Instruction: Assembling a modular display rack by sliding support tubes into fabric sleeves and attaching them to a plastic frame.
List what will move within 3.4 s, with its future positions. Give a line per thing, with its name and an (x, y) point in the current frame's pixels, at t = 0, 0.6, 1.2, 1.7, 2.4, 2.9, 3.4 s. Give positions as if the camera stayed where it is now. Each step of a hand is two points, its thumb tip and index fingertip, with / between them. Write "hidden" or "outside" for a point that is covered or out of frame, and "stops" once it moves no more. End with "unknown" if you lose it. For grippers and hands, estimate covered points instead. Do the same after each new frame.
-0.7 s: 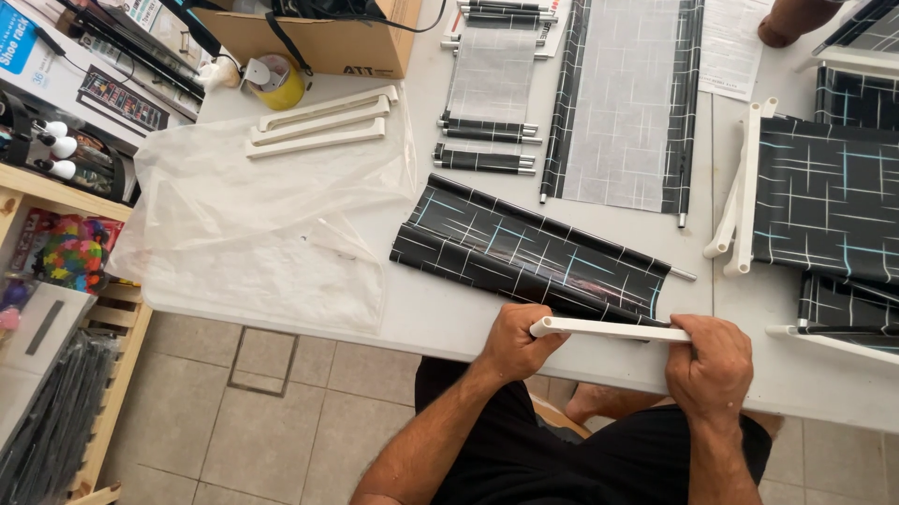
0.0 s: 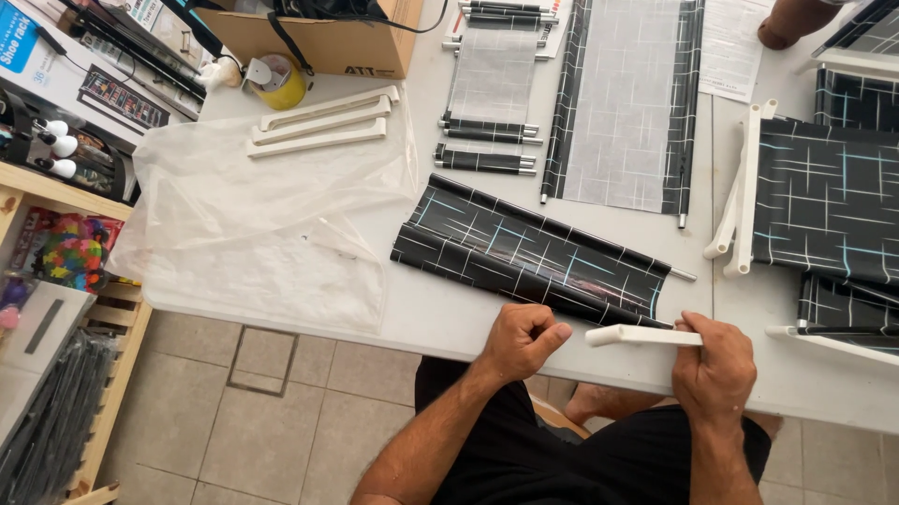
white plastic frame bar: (645, 335) (705, 277) (682, 264) (751, 259) (636, 278) (623, 282) (686, 270)
black patterned fabric shelf with tubes: (531, 257) (533, 257) (538, 278) (543, 283) (528, 300) (520, 298) (514, 303)
left hand: (569, 327)/(540, 345) (467, 266)/(458, 266) (416, 244)/(407, 238) (412, 279)/(403, 228) (410, 294)/(383, 255) (502, 255)/(499, 223) (498, 228)/(506, 229)
right hand: (688, 331)/(679, 317) (697, 322)/(705, 313) (679, 322)/(668, 317) (708, 323)/(690, 318) (650, 329)/(659, 331) (650, 329)/(664, 333) (680, 328)/(682, 328)

